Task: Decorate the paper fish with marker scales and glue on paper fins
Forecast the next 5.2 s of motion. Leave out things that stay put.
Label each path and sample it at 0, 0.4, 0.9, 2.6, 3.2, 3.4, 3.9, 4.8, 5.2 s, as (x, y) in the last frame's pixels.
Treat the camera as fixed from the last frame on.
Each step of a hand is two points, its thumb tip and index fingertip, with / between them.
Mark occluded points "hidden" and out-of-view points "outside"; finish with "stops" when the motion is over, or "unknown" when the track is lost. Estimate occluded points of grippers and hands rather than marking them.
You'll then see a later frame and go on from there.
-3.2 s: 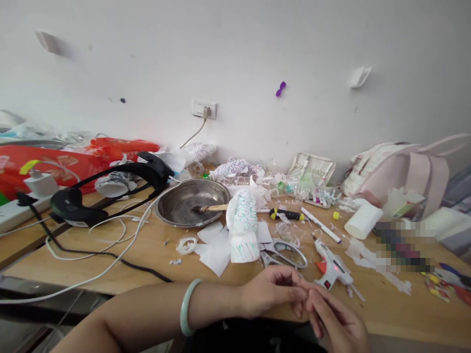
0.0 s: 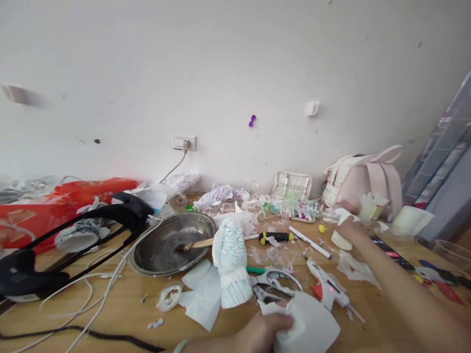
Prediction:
white tissue paper sheet: (308, 326) (286, 331) (290, 340) outside (295, 349) (295, 344) (289, 344) (302, 332) (297, 335)
small light green paper template: hidden hidden hidden hidden (303, 324) (297, 313) (297, 323) (310, 313) (313, 312)
left hand: (293, 328)/(303, 313) outside outside (314, 341)/(309, 346) (297, 302)/(291, 319) (291, 293)/(290, 311) (301, 309)/(292, 322) (286, 301)/(304, 297) (294, 301)/(303, 310)

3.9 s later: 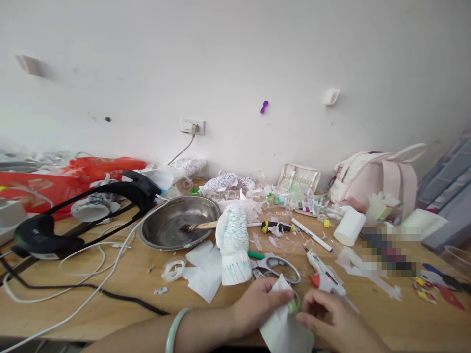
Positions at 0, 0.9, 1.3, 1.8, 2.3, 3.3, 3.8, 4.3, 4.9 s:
white tissue paper sheet: (285, 322) (298, 313) (293, 315) (291, 322) (287, 327) (295, 314) stops
small light green paper template: (293, 305) (306, 298) (309, 298) (294, 297) (288, 312) (290, 287) (288, 279) (292, 286) (292, 286)
left hand: (298, 293)/(287, 304) (285, 284)/(302, 283) (292, 286)/(299, 294) (283, 278)/(298, 313) (290, 282)/(285, 308) (296, 289)/(298, 299) (295, 287)/(295, 300) (287, 276)/(297, 297) (289, 278)/(291, 294)
right hand: (294, 315)/(304, 323) (305, 297)/(314, 316) (311, 303)/(317, 315) (296, 305)/(311, 312) (294, 324)/(305, 324) (302, 292)/(299, 301) (303, 295)/(310, 308) (306, 288)/(304, 284) (306, 291)/(305, 298)

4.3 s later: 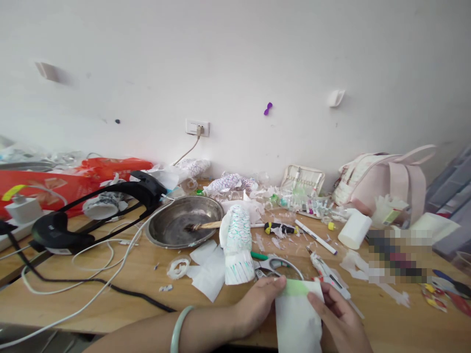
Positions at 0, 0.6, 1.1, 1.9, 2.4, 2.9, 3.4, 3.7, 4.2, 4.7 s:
white tissue paper sheet: (299, 317) (299, 316) (297, 316) (296, 317) (294, 324) (289, 328) (289, 328) (290, 328) (291, 332) (291, 332)
small light green paper template: (296, 287) (296, 287) (297, 292) (292, 294) (292, 300) (290, 302) (287, 299) (289, 298) (287, 305) (295, 310)
left hand: (290, 277)/(300, 299) (293, 279)/(294, 296) (297, 289)/(301, 300) (297, 287)/(295, 303) (302, 295)/(293, 310) (312, 327)/(297, 314) (302, 323)/(293, 301) (300, 324)/(291, 290) (308, 327)/(290, 301) (305, 309)/(294, 296)
right hand: (310, 290)/(308, 287) (310, 294)/(308, 301) (308, 297)/(308, 299) (318, 296)/(315, 285) (300, 301)/(306, 311) (300, 306)/(311, 327) (299, 303)/(297, 312) (298, 304)/(291, 297) (294, 302)/(294, 310) (300, 302)/(302, 318)

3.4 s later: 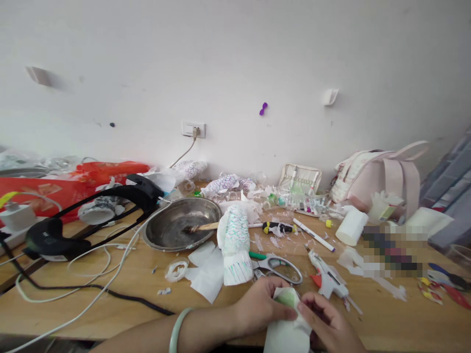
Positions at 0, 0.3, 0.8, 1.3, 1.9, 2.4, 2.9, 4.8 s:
white tissue paper sheet: (288, 327) (288, 326) (289, 330) (290, 330) (294, 330) (293, 328) (294, 338) (284, 268)
small light green paper template: (286, 297) (288, 297) (286, 303) (293, 308) (303, 314) hidden hidden hidden
grey and white scissors: (273, 271) (273, 271) (273, 271) (273, 271) (273, 271) (273, 271) (273, 271) (311, 281)
left hand: (300, 321)/(292, 300) (298, 322)/(289, 289) (306, 325)/(288, 299) (302, 307)/(293, 294) (304, 302)/(291, 304) (304, 311)/(291, 297) (301, 328)/(300, 315) (272, 254)/(273, 252)
right hand: (297, 301)/(296, 310) (297, 302)/(289, 296) (292, 300)/(292, 308) (298, 300)/(301, 316) (303, 299)/(308, 317) (296, 303)/(294, 304) (301, 318)/(294, 327) (317, 284)/(302, 267)

